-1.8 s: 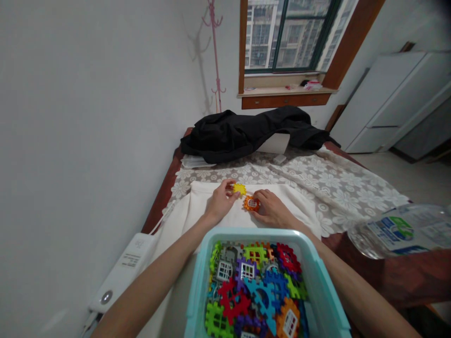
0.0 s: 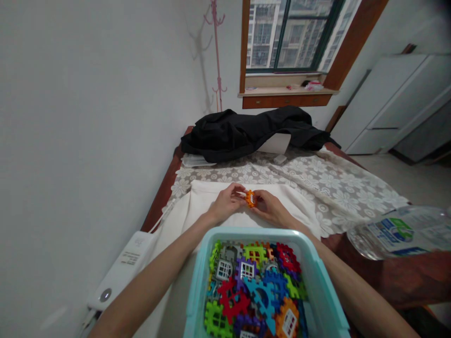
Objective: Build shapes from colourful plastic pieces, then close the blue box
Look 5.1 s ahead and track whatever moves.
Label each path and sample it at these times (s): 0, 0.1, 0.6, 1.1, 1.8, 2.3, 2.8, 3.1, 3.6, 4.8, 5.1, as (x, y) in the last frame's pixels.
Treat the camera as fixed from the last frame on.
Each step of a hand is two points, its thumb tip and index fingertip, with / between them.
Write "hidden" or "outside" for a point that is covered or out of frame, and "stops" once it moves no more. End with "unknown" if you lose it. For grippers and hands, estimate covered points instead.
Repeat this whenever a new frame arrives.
left hand: (249, 204)/(245, 192) (249, 205)/(248, 195) (252, 208)/(253, 198) (252, 207)/(254, 196) (255, 209)/(256, 197) (255, 210)/(255, 198) (256, 214)/(254, 195) (255, 213)/(253, 195) (256, 214)/(254, 195) (255, 215)/(254, 193) (257, 214)/(253, 191)

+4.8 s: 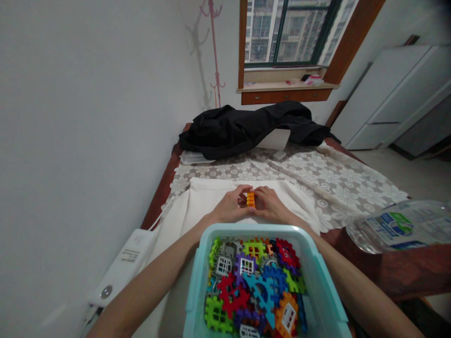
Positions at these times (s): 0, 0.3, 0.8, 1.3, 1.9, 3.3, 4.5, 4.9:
left hand: (254, 212)/(253, 190) (256, 211)/(252, 187) (257, 208)/(247, 186) (256, 204)/(244, 183) (256, 205)/(245, 183) (254, 201)/(244, 183) (250, 201)/(251, 198) (251, 202)/(254, 195)

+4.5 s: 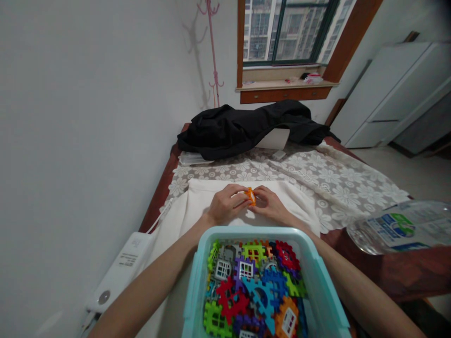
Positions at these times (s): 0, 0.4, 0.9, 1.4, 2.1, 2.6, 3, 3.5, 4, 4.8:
left hand: (250, 202)/(250, 200) (250, 204)/(253, 196) (250, 203)/(252, 198) (249, 201)/(250, 199) (248, 200)/(251, 198) (247, 200)/(251, 196) (243, 202)/(252, 188) (250, 204)/(247, 184) (251, 204)/(245, 185) (251, 202)/(241, 189)

